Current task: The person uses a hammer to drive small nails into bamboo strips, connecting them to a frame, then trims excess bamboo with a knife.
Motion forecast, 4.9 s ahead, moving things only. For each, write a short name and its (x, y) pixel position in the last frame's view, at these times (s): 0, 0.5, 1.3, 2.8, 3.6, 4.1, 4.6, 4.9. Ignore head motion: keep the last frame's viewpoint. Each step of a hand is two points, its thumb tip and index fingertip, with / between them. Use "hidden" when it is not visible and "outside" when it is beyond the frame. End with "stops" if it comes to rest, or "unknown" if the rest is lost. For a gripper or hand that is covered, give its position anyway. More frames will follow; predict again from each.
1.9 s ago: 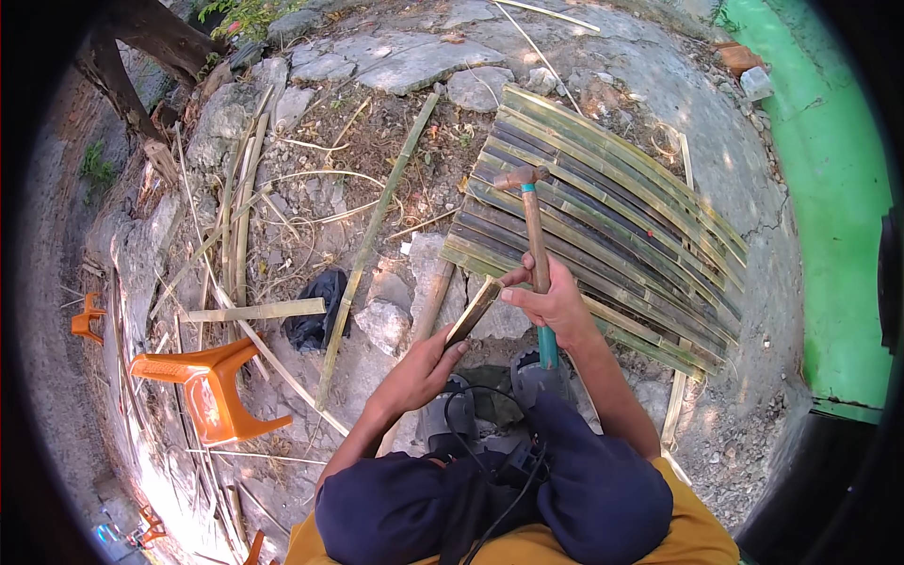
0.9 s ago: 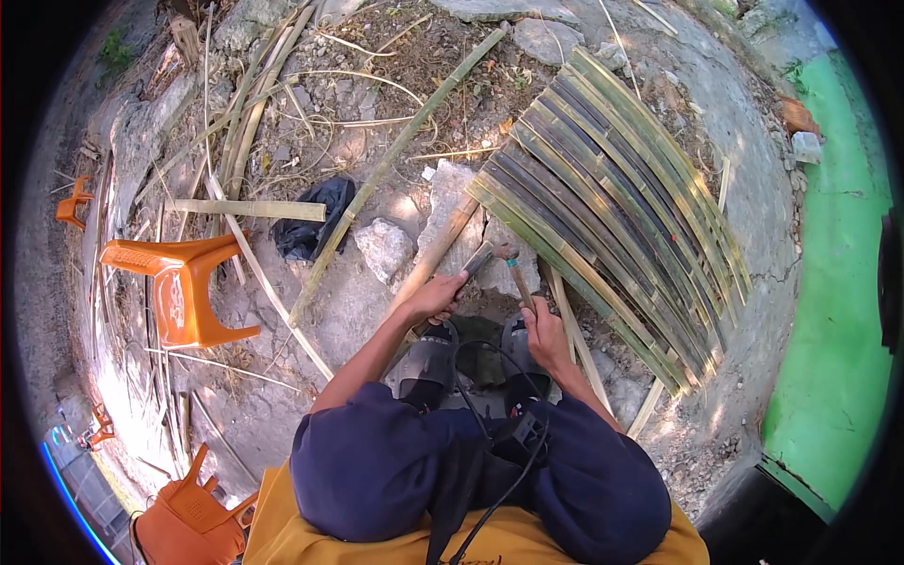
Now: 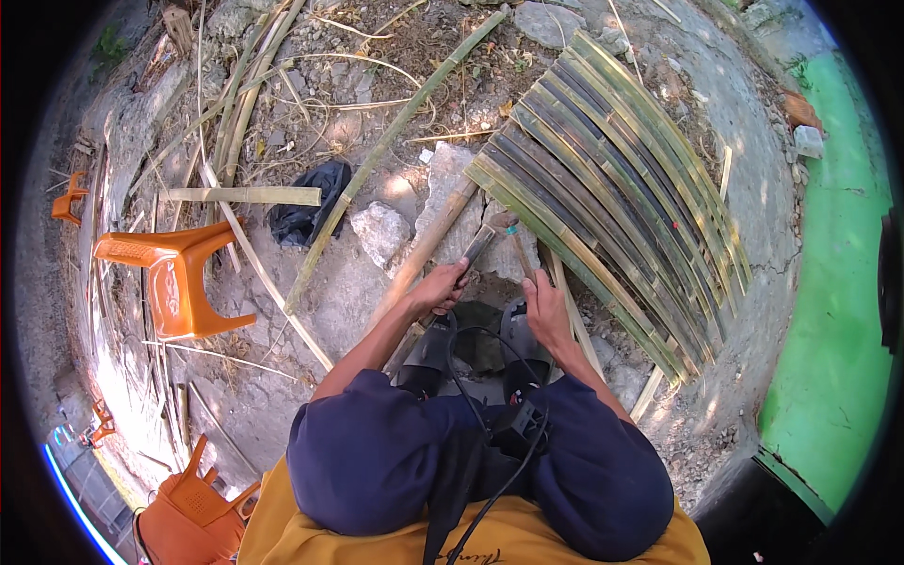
hammer with wooden handle and teal grip: (523, 260) (522, 259) (513, 269) (551, 277) hidden hidden (549, 298) (556, 288)
long bamboo strip with dark outer skin: (469, 256) (471, 255) (470, 257) (498, 296) (501, 297) (503, 291) (476, 254) (476, 250)
left hand: (467, 253)/(458, 281) (468, 253)/(460, 281) (469, 254)/(460, 280) (483, 299)/(448, 337) (488, 303)/(456, 337) (486, 295)/(453, 332) (475, 253)/(463, 279) (471, 248)/(460, 276)
right hand: (528, 277)/(533, 280) (527, 276)/(533, 276) (521, 282)/(528, 284) (562, 282)/(568, 262) (558, 294)/(550, 262) (556, 280)/(548, 251) (542, 303)/(555, 290) (552, 295)/(557, 282)

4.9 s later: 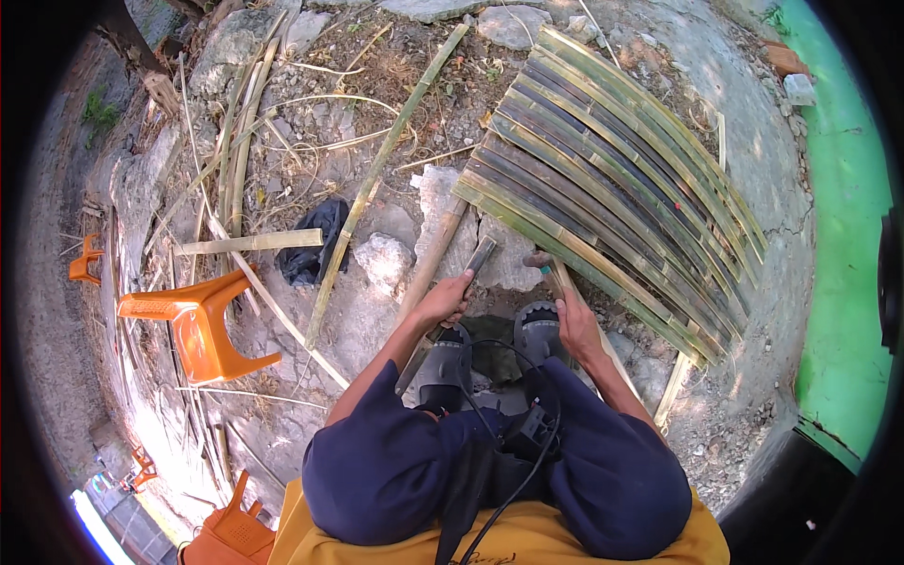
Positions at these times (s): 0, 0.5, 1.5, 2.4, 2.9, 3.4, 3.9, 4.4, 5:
hammer with wooden handle and teal grip: (558, 291) (525, 256) (519, 253) (516, 272) (518, 274) (546, 254) (557, 238) (555, 266) (519, 277)
long bamboo strip with dark outer skin: (473, 267) (470, 267) hidden (471, 270) (472, 267) (477, 265) (473, 269) (470, 264) (405, 304)
right hand: (554, 298)/(558, 285) (526, 264)/(529, 248) (520, 261)/(529, 256) (519, 277)/(529, 272) (531, 270)/(538, 269) (529, 261)/(536, 259) (536, 253)/(541, 254) (546, 271)/(552, 273) (519, 281)/(523, 268)

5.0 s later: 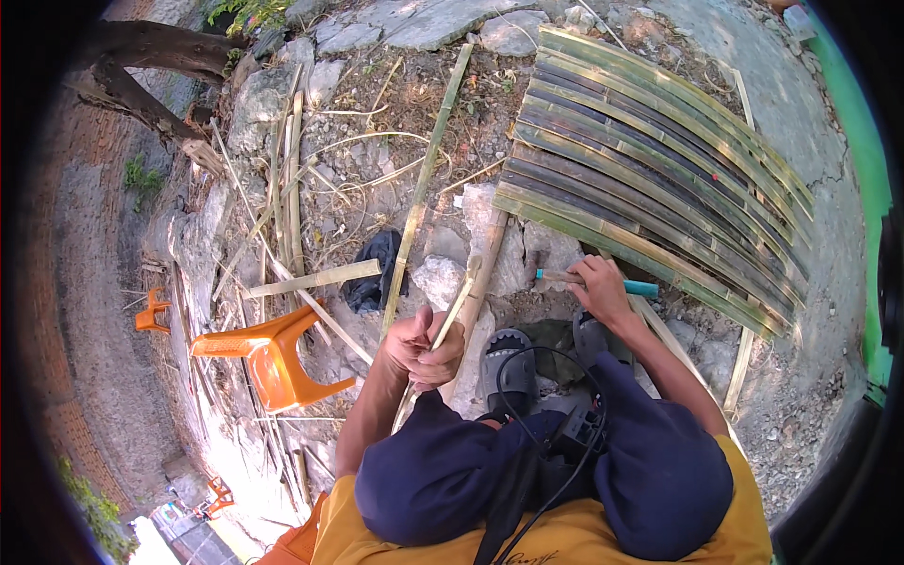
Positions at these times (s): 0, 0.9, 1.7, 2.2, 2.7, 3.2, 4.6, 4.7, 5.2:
hammer with wooden handle and teal grip: (571, 278) (619, 278) (619, 278) (619, 278) (619, 278) (619, 278) (619, 278) (619, 278) (587, 279)
long bamboo strip with dark outer skin: (451, 315) (488, 308) (488, 311) (491, 305) (496, 294) (499, 292) (498, 291) (497, 292) (510, 280)
left hand: (418, 299)/(416, 354) (473, 310)/(457, 356) (466, 289)/(455, 351) (475, 293)/(476, 338) (500, 300)/(511, 311) (504, 305)/(499, 316) (504, 308)/(484, 285) (499, 306)/(483, 293) (513, 284)/(501, 290)
right hand: (571, 282)/(573, 269) (519, 281)/(508, 271) (518, 291)/(505, 286) (519, 295)/(523, 265) (526, 276)/(524, 239) (539, 270)/(529, 233) (531, 265)/(525, 262) (531, 263)/(522, 265) (607, 286)/(606, 266)

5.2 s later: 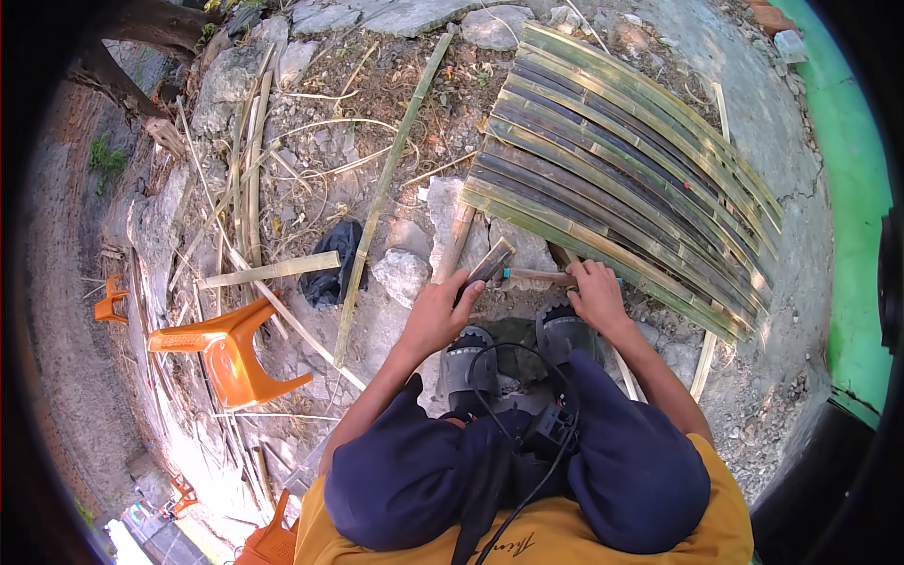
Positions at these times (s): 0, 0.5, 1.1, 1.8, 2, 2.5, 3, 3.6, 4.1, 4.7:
hammer with wooden handle and teal grip: (554, 277) (568, 283) (529, 266) (543, 262) (569, 251) (551, 253) (547, 256) (541, 281) (540, 265) (545, 261)
long bamboo strip with dark outer skin: (476, 277) (488, 262) (492, 263) (496, 265) (494, 260) (494, 262) (494, 264) (478, 314) (479, 291) (484, 287)
left hand: (479, 281)/(466, 286) (491, 261)/(485, 275) (493, 263)/(490, 287) (495, 263)/(491, 281) (494, 263)/(491, 283) (491, 261)/(490, 288) (490, 262)/(489, 294) (487, 286)/(492, 303) (479, 297)/(476, 318) (485, 288)/(481, 313)
right hand: (573, 285)/(573, 265) (589, 305)/(590, 293) (542, 284)/(543, 281) (561, 276)/(567, 278) (565, 273)/(568, 271) (556, 276)/(564, 275) (560, 277)/(564, 275) (553, 295)/(562, 294) (552, 283)/(556, 280) (557, 278)/(563, 274)

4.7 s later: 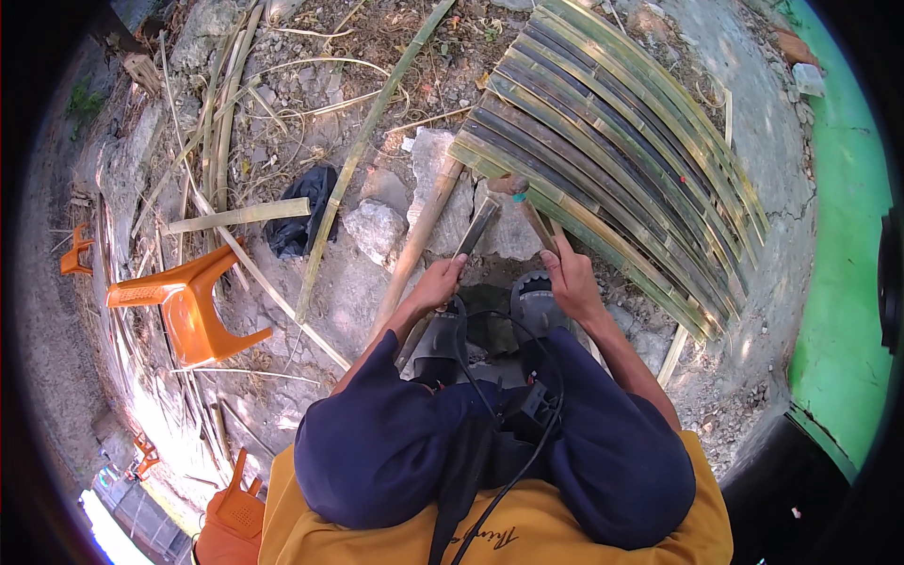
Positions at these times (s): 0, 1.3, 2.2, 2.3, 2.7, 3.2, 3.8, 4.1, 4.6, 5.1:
hammer with wooden handle and teal grip: (541, 232) (537, 243) (556, 240) (567, 237) (556, 246) (553, 250) (528, 266) (520, 258) (540, 239) (544, 237)
long bamboo strip with dark outer skin: (465, 249) (478, 245) (469, 241) (468, 239) (419, 303) (462, 251) (361, 327) (345, 315) (332, 312) (331, 312)
left hand: (466, 250)/(458, 276) (472, 247)/(464, 275) (466, 252)/(460, 263) (464, 254)/(457, 257) (466, 261)/(452, 271) (469, 251)/(459, 260) (461, 239)/(443, 251) (460, 237)/(438, 245) stops
right hand: (546, 250)/(552, 247) (545, 254)/(549, 248) (554, 255)/(558, 260) (567, 253)/(567, 260) (557, 260)/(562, 268) (552, 264)/(558, 269) (538, 279)/(544, 271) (532, 274)/(537, 263) (544, 260)/(551, 255) (542, 254)/(548, 250)

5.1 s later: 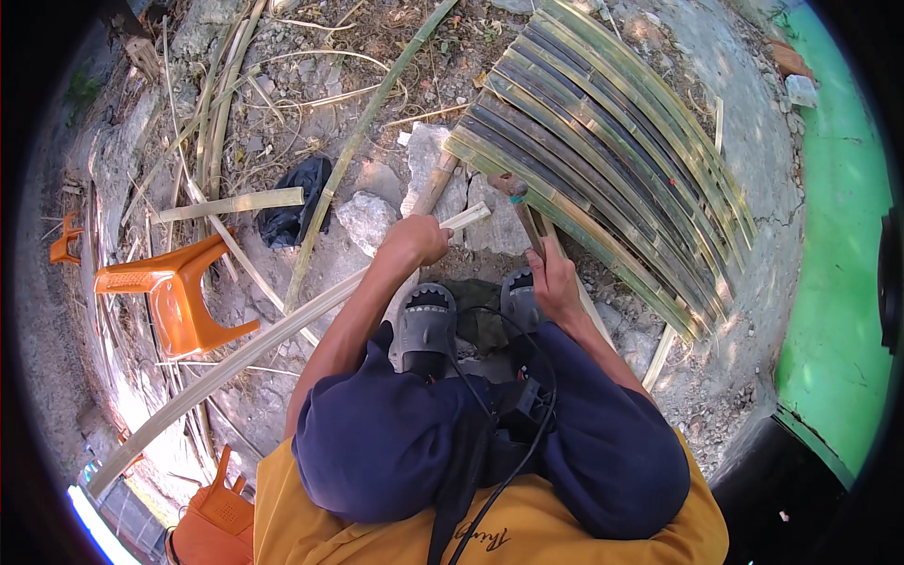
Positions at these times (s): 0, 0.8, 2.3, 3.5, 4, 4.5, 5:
hammer with wooden handle and teal grip: (533, 233) (532, 240) (526, 217) (530, 218) (525, 219) (532, 234) (537, 252)
long bamboo strip with dark outer skin: (319, 305) (340, 309) (460, 226) (322, 317) (325, 284) (335, 303) (414, 275)
left hand: (451, 230)/(427, 237) (446, 241)/(429, 241) (443, 245)/(434, 239) (430, 237)/(423, 227) (420, 232)/(414, 228) (418, 251)/(413, 244) (418, 283)/(426, 281)
right hand: (531, 249)/(536, 246) (532, 258)/(539, 264) (529, 233)/(533, 232) (529, 236)/(537, 236) (526, 234)/(535, 234) (537, 249)/(542, 247) (535, 253)/(544, 237)

